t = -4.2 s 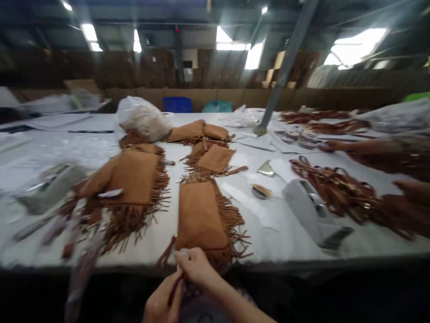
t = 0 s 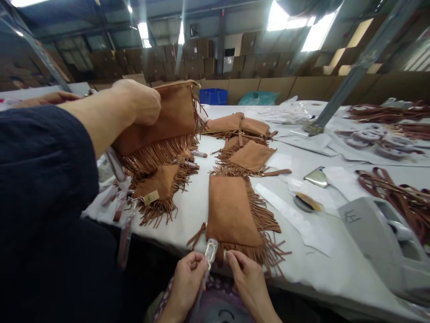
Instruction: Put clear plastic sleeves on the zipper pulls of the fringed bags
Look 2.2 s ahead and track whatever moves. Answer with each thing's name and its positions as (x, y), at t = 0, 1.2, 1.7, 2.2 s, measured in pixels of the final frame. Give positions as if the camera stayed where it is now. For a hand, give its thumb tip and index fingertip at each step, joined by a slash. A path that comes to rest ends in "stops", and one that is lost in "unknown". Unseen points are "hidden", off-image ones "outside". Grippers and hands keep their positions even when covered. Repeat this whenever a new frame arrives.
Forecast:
long clear plastic sleeve: (210, 256) (217, 264) (211, 277) hidden
left hand: (209, 256)/(208, 265) (209, 254)/(205, 251) (203, 244)/(206, 248) (227, 239)/(232, 223)
right hand: (226, 251)/(223, 258) (242, 245)/(237, 244) (221, 247)/(216, 224) (229, 229)/(227, 229)

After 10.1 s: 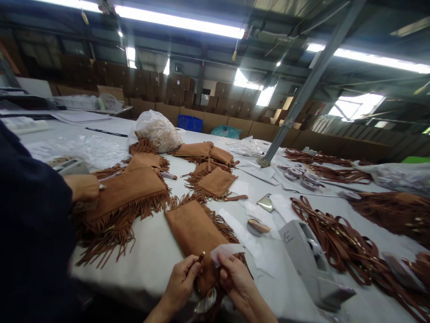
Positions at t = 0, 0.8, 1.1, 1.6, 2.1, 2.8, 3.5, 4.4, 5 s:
small translucent plastic sleeve: (226, 252) (219, 244) (218, 249) (214, 278) (165, 321) (177, 291) (182, 260) (178, 274) (178, 281)
left hand: (200, 261)/(203, 270) (202, 263)/(206, 270) (200, 262)/(204, 270) (192, 274)/(190, 257) (179, 287)/(175, 303) (193, 261)/(190, 279) (185, 264)/(188, 246) (182, 274)/(176, 278) (183, 267)/(179, 276)
right hand: (218, 250)/(221, 260) (212, 247)/(209, 257) (206, 252)/(207, 273) (196, 269)/(194, 270) (194, 288)/(192, 265) (200, 281)/(195, 263) (185, 265)/(180, 240) (187, 268)/(181, 260) (185, 272)/(182, 273)

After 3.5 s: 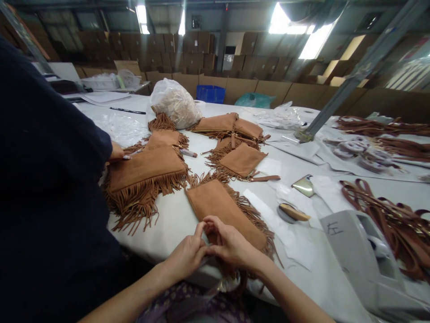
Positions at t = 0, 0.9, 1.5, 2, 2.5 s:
small translucent plastic sleeve: (205, 240) (201, 252) (200, 260) (196, 258) (198, 256)
left hand: (208, 247)/(210, 229) (204, 256)/(199, 258) (206, 251)/(202, 257) (201, 266)/(201, 258) (200, 260)/(201, 260)
right hand: (208, 249)/(202, 224) (209, 251)/(204, 243) (208, 255)/(205, 255) (210, 255)/(204, 256) (209, 261)/(207, 263)

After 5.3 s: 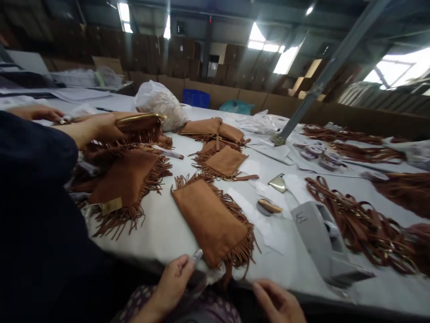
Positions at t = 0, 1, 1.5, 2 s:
left hand: (197, 257)/(190, 271) (194, 257)/(192, 271) (192, 250)/(189, 260) (191, 251)/(188, 259)
right hand: (256, 284)/(252, 288) (197, 249)/(199, 277) (198, 264)/(203, 285) (194, 253)/(191, 254)

